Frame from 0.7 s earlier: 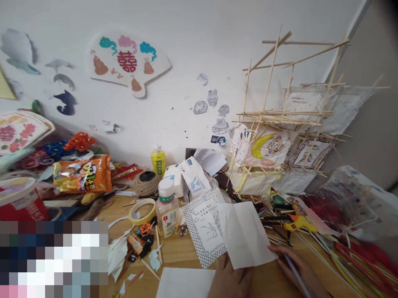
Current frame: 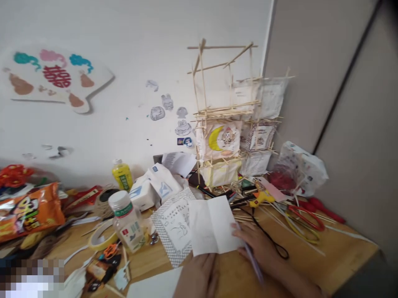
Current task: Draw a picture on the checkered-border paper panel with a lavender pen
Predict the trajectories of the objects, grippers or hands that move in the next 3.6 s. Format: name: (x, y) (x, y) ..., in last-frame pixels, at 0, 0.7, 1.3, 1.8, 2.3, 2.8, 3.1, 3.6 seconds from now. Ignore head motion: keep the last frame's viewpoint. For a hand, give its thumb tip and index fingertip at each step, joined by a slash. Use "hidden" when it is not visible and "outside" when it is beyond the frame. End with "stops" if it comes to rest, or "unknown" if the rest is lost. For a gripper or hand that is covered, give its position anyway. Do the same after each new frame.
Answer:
white paper sheet with a line of handwriting: (213, 225) (257, 241) (242, 257) (227, 251) stops
lavender pen: (250, 253) (277, 196) (246, 220) (241, 226) (235, 221) (239, 223) stops
left hand: (215, 271)/(222, 252) (216, 269)/(226, 249) (224, 263)/(229, 253) (246, 268)/(238, 256) (238, 273)/(240, 260) (238, 278)/(239, 260) (238, 280)/(240, 260) (241, 282)/(242, 258)
right hand: (242, 245)/(232, 238) (259, 200)/(252, 198) (232, 222)/(226, 219) (223, 226)/(216, 231) (218, 235)/(223, 233) (219, 231)/(230, 239) stops

